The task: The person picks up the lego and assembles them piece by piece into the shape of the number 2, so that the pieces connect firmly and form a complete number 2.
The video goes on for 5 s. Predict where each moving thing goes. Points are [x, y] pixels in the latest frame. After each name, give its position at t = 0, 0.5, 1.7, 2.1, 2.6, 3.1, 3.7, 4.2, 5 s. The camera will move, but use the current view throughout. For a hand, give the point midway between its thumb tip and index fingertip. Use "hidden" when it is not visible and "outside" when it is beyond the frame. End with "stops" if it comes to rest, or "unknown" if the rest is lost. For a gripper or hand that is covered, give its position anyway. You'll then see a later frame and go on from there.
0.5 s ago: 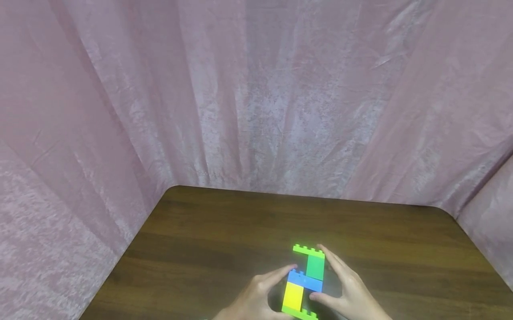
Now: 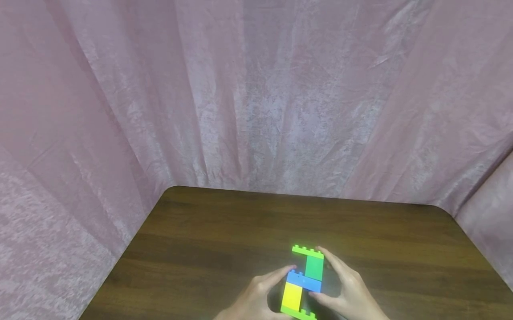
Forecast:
multicolored lego number 2 assembly: [304, 282] [302, 285] [300, 289] [301, 288] [299, 288] [297, 288] stops
left hand: [295, 289] [294, 292] [293, 298] [294, 300] [295, 301] [295, 304] [295, 304] [290, 305] [288, 301]
right hand: [309, 267] [306, 273] [304, 278] [304, 278] [302, 278] stops

